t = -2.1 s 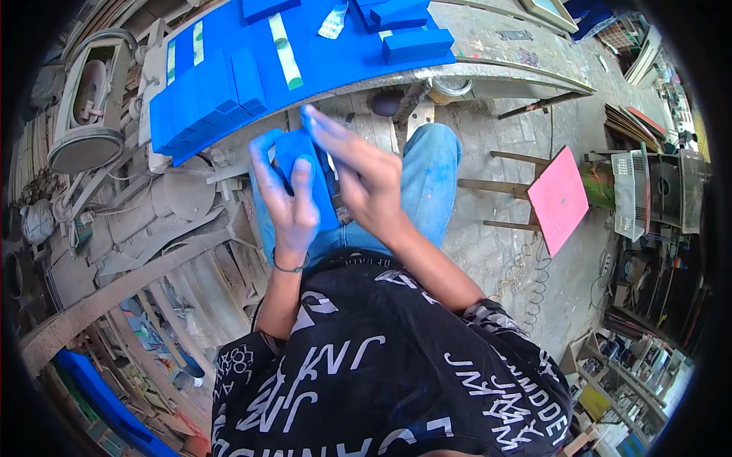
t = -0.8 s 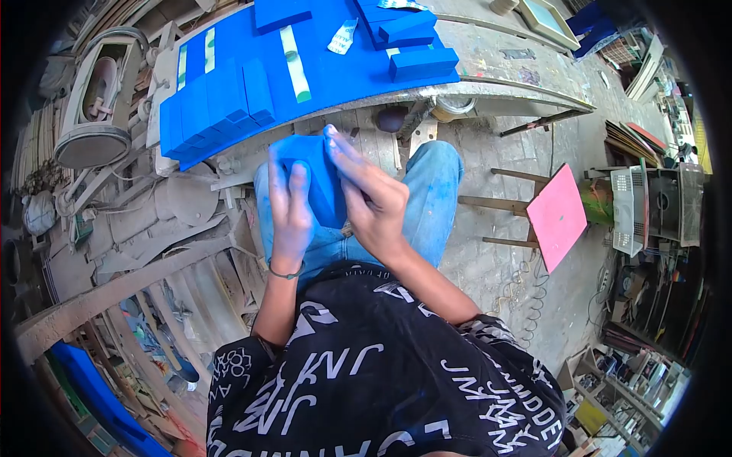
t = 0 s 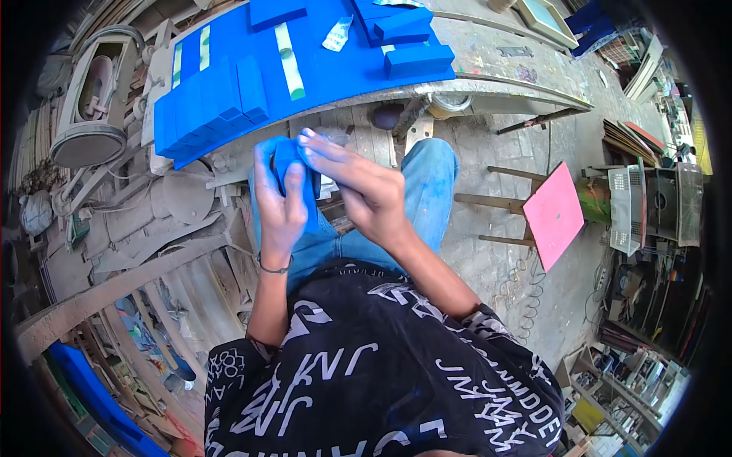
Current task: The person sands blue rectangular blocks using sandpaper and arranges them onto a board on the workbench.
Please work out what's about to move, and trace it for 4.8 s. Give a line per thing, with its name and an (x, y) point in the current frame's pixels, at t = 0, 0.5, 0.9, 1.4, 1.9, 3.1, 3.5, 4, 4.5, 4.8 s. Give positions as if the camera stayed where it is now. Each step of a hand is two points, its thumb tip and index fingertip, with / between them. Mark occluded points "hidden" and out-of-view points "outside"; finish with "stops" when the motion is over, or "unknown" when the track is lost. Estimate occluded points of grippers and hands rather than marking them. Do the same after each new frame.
blue rectangular block: (297, 181) (302, 183) (299, 188) (299, 184) (299, 187) (302, 184) (307, 182) (315, 178) (312, 176) (325, 174)
blue-stained piece of sandpaper: (307, 151) (312, 146) (306, 137) (313, 147) (306, 152) (314, 151) (320, 152) (320, 146) (335, 151) (331, 137)
left hand: (296, 158)/(287, 141) (306, 167)/(302, 157) (299, 164)/(303, 155) (266, 164)/(291, 142) (295, 163)/(285, 144) (316, 181)/(306, 167) (325, 180)/(310, 163) (334, 183)/(315, 163) (338, 176)/(315, 155) (348, 181)/(324, 159)
right hand: (339, 163)/(311, 144) (346, 168)/(314, 150) (339, 162)/(310, 138) (341, 175)/(321, 149) (328, 181)/(304, 157) (359, 174)/(319, 154) (367, 175)/(325, 159) (367, 173)/(323, 154) (367, 174)/(325, 156) (369, 165)/(328, 142)

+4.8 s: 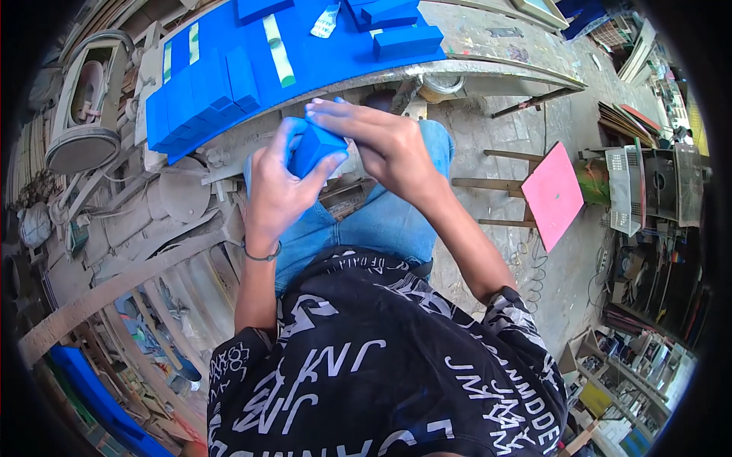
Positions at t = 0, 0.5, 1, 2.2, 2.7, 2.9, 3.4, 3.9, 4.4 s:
blue rectangular block: (316, 151) (308, 146) (327, 140) (280, 149) (297, 146) (303, 148) (332, 130) (348, 163) (353, 157)
blue-stained piece of sandpaper: (320, 112) (324, 120) (346, 116) (410, 126) (347, 161) (343, 172) (390, 125) (389, 112) (397, 110)
left hand: (340, 156)/(314, 135) (342, 151)/(310, 127) (347, 139)/(319, 119) (291, 128)/(283, 103) (308, 131)/(273, 101) (305, 124)/(264, 101) (284, 123)/(270, 106) (318, 177)/(323, 152) (333, 188)/(333, 156)
right hand: (360, 139)/(317, 116) (364, 147)/(324, 124) (383, 141)/(343, 118) (422, 141)/(416, 114) (357, 180)/(346, 163) (336, 202)/(336, 174) (381, 161)/(388, 139) (387, 165)/(391, 130) (395, 155)/(400, 126)

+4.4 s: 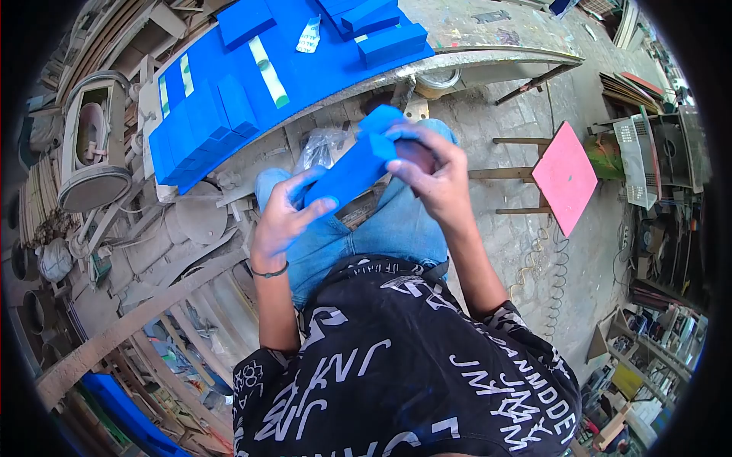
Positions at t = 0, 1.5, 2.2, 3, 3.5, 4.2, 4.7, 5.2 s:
blue rectangular block: (348, 174) (310, 165) (311, 160) (312, 169) (299, 165) (240, 108) stops
blue-stained piece of sandpaper: (382, 122) (310, 205) (301, 215) (328, 122) (382, 103) (409, 147) stops
left hand: (333, 206)/(332, 173) (277, 148)/(310, 145) (288, 148)/(330, 154) (276, 157)/(320, 163) (274, 162)/(301, 162) (233, 86)/(216, 71) (244, 131)/(228, 78) (234, 130)/(228, 89)
right hand: (386, 168)/(388, 138) (358, 213)/(310, 214) (349, 225)/(304, 225) (360, 141)/(316, 138) (404, 123)/(382, 100) (417, 154)/(410, 140) stops

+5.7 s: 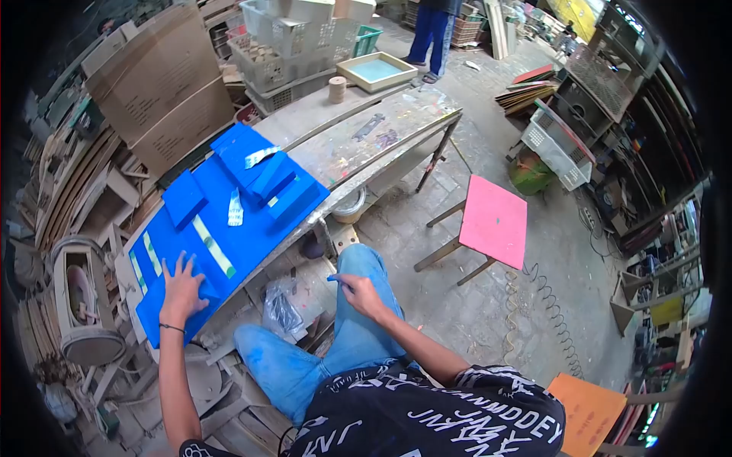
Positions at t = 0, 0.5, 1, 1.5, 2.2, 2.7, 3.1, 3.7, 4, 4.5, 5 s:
left hand: (205, 303)/(202, 283) (208, 301)/(209, 285) (204, 288)/(208, 286) (204, 291)/(207, 288) (215, 305)/(211, 293) (220, 307)/(215, 303) (221, 300)/(212, 297) (211, 275)/(201, 276) (208, 267)/(197, 266) (191, 256)/(192, 254) (187, 257)/(187, 252)

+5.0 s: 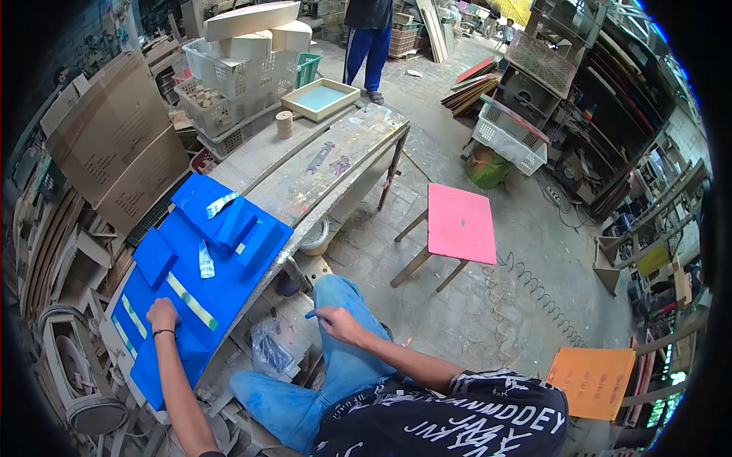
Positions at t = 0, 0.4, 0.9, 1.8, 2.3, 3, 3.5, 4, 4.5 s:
left hand: (168, 315)/(167, 310) (171, 320)/(167, 312) (181, 330)/(171, 308) (178, 335)/(149, 309) (179, 334)/(151, 314) (169, 360)/(149, 351) (159, 371)/(143, 364) (151, 375)/(135, 373) (155, 375)/(138, 374)

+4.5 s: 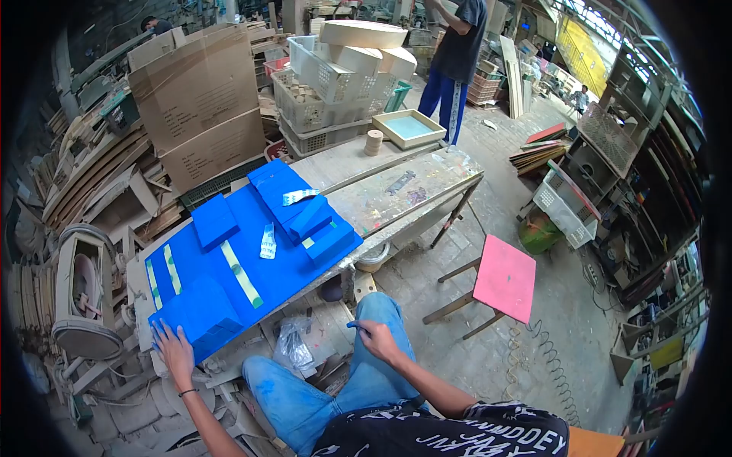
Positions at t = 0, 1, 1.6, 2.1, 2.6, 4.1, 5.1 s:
left hand: (177, 329)/(158, 321) (200, 317)/(179, 305) (212, 310)/(193, 295) (212, 340)/(190, 323) (203, 362)/(178, 348) (202, 366)/(178, 355) (197, 367)/(178, 359)

